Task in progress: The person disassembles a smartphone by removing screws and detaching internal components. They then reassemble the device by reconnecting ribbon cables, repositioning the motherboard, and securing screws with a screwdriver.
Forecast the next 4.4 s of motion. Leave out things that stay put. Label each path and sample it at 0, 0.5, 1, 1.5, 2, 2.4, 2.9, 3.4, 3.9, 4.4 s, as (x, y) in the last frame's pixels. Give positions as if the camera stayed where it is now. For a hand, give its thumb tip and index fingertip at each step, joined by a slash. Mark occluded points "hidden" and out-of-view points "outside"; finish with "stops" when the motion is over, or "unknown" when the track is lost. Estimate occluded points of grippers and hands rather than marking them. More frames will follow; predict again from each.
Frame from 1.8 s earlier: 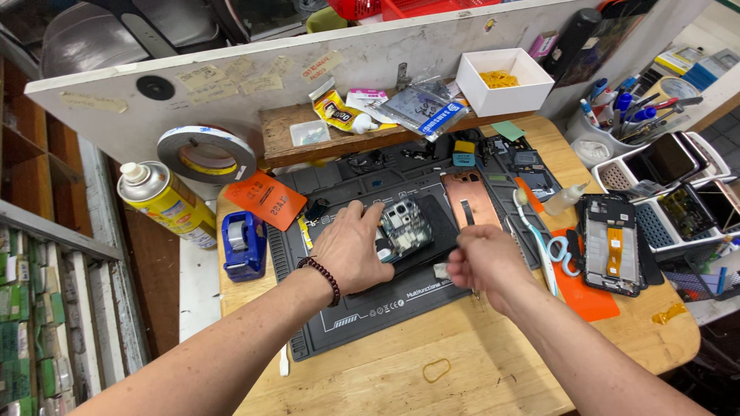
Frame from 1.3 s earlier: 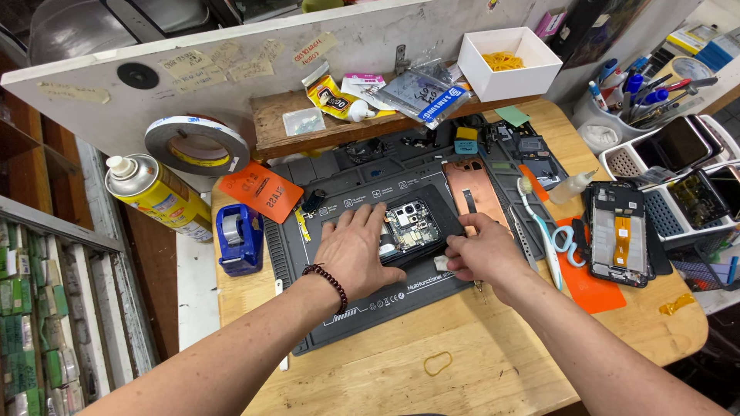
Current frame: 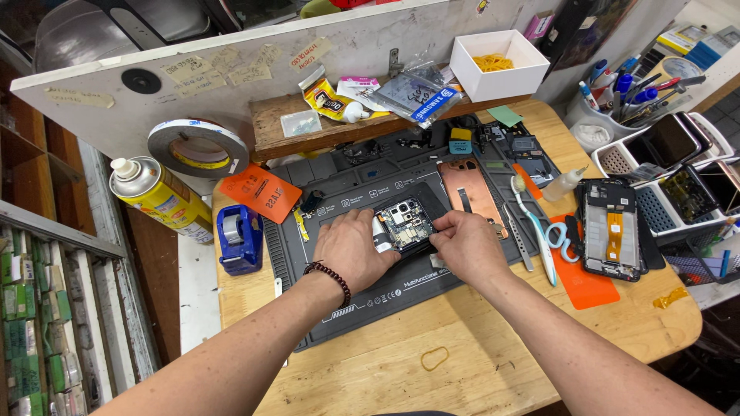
opened smartphone with exposed motherboard: (386, 232) (378, 233) (379, 234) (383, 231) (385, 225) (377, 215) (378, 214) (404, 209) (399, 217) (396, 220)
left hand: (397, 260)/(370, 223) (382, 248)/(355, 207) (369, 222)/(370, 216) (386, 272)/(370, 217) (382, 200)/(403, 217) (349, 191)/(406, 208) (357, 191)/(404, 212) (407, 212)/(380, 185) (393, 220)/(400, 215) (387, 205)/(392, 204)
right hand: (432, 238)/(434, 229) (430, 235)/(431, 226) (427, 225)/(426, 218) (433, 224)/(430, 215) (461, 197)/(456, 200) (419, 210)/(422, 214) (420, 211)/(422, 215) (423, 205)/(417, 200) (421, 214)/(414, 208) (418, 218)/(411, 213)

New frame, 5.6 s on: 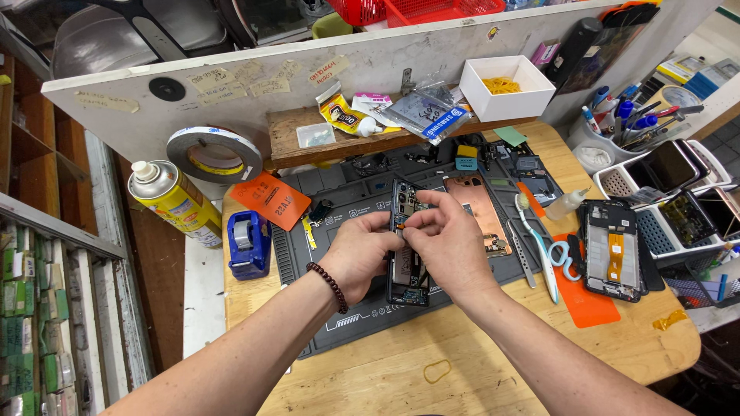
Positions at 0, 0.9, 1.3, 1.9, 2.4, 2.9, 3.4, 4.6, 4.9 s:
small earpiece speaker module: hidden hidden hidden hidden hidden hidden hidden (468, 182) (437, 222)
left hand: (404, 240)/(413, 223) (407, 236)/(416, 220) (405, 238)/(415, 217) (405, 235)/(414, 217) (392, 230)/(403, 214) (389, 221)/(396, 222) (383, 226)/(383, 217) (404, 274)/(377, 217) (414, 269)/(387, 207)
right hand: (407, 231)/(417, 198) (409, 226)/(411, 188) (409, 226)/(409, 189) (409, 224)/(408, 188) (431, 207)/(435, 189) (420, 227)/(419, 229) (454, 231)/(453, 235) (478, 187)/(477, 185) (446, 227)/(445, 226)

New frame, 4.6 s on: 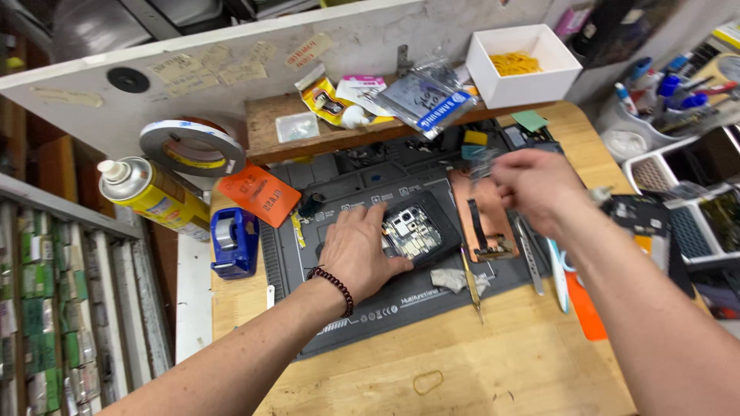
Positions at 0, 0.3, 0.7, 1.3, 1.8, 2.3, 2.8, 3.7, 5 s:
small earpiece speaker module: (481, 165) (443, 212) (435, 229) (442, 231) (437, 233) (460, 227) (493, 234) (498, 244) (498, 244)
left hand: (408, 265)/(380, 203) (419, 260)/(391, 193) (427, 239)/(429, 230) (418, 277)/(398, 205) (415, 274)/(393, 215) (414, 274)/(393, 213) (412, 272)/(391, 211) (459, 214)/(456, 197) (405, 199)/(407, 203)
right hand: (494, 169)/(493, 167) (456, 214)/(455, 213) (445, 237)/(444, 216) (458, 230)/(458, 222) (445, 230)/(453, 230) (476, 224)/(475, 226) (503, 233)/(508, 236) (610, 156)/(620, 158) (573, 175)/(576, 162)

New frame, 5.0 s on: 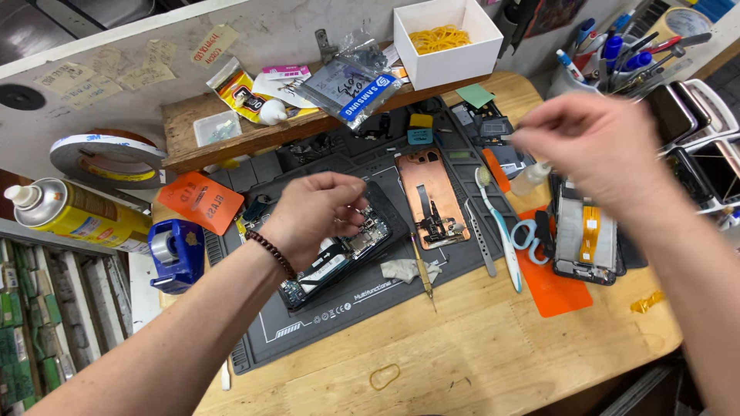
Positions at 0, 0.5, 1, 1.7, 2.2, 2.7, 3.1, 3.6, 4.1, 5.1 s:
tiny black camera module: (513, 129) (401, 204) (404, 218) (401, 219) (415, 214) (405, 210) stops
left hand: (360, 186)/(364, 190) (395, 194)/(400, 204) (397, 205)/(397, 217) (396, 207)/(402, 214) (386, 195)/(388, 192) (396, 189)/(390, 180) (399, 189)/(391, 181) (403, 196)/(392, 182) stops
right hand: (523, 145)/(526, 131) (406, 214)/(407, 205) (415, 213)/(414, 193) (417, 214)/(419, 219) (418, 216)/(420, 214) (411, 213)/(415, 209) (409, 208)/(413, 204) (407, 212)/(415, 212) (410, 213)/(415, 207) (411, 212)/(411, 206)

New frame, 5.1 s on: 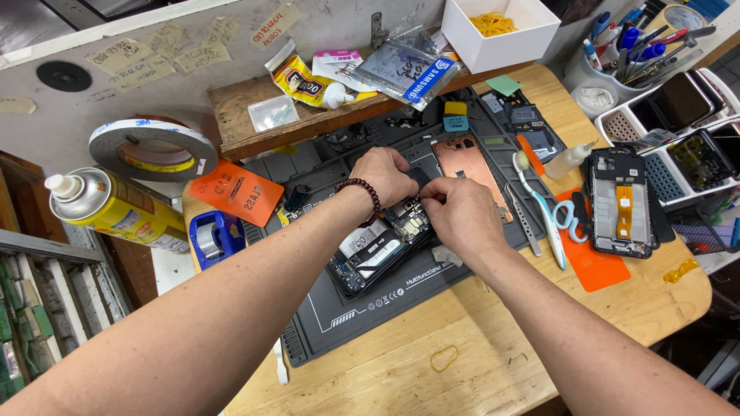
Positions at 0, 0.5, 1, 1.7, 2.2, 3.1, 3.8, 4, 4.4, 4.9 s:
opened smartphone with exposed motherboard: (377, 240) (377, 240) (377, 240) (377, 240) (377, 240) (377, 240) (377, 240) (377, 240) (377, 240) (399, 212)
tiny black camera module: (417, 198) (419, 194) (416, 192) (419, 180) (417, 183) (416, 184) (421, 184) (421, 186) (422, 188) hidden
left hand: (414, 191)/(404, 172) (412, 183)/(402, 164) (416, 248)/(396, 181) (416, 244)/(395, 178) (419, 246)/(397, 180) (417, 245)/(393, 178) (417, 245)/(394, 178) (417, 245)/(393, 180) (417, 246)/(394, 178) (411, 236)/(382, 199)
right hand: (426, 202)/(425, 197) (426, 203)/(428, 192) (433, 201)/(422, 193) (425, 180)/(425, 177) (418, 186)/(424, 184) (417, 184)/(421, 183) (425, 193)/(423, 184) (425, 195)/(426, 185) (424, 195)/(423, 186) (441, 180)/(440, 182)

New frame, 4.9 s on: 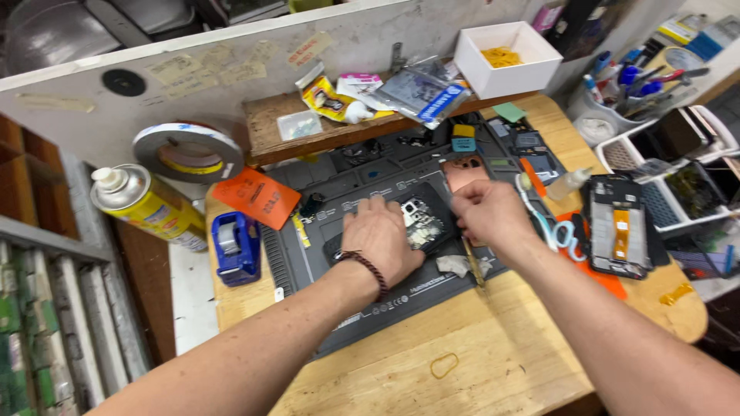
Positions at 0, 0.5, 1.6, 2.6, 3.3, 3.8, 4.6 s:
opened smartphone with exposed motherboard: (407, 230) (416, 210) (394, 230) stops
black loudspeaker cover piece: (526, 139) (526, 139) (526, 139) (506, 146) (464, 154) (361, 246) (356, 257)
left hand: (417, 254)/(391, 217) (430, 238)/(397, 197) (404, 259)/(377, 209) (386, 219)/(362, 205) (358, 177)/(364, 191) (353, 218)/(354, 210) (364, 227)/(362, 223)
right hand: (447, 203)/(447, 204) (441, 188)/(441, 191) (527, 146)/(528, 130) (518, 173)/(519, 152) (436, 169)/(441, 159) (374, 250)/(374, 229) (382, 251)/(382, 250)

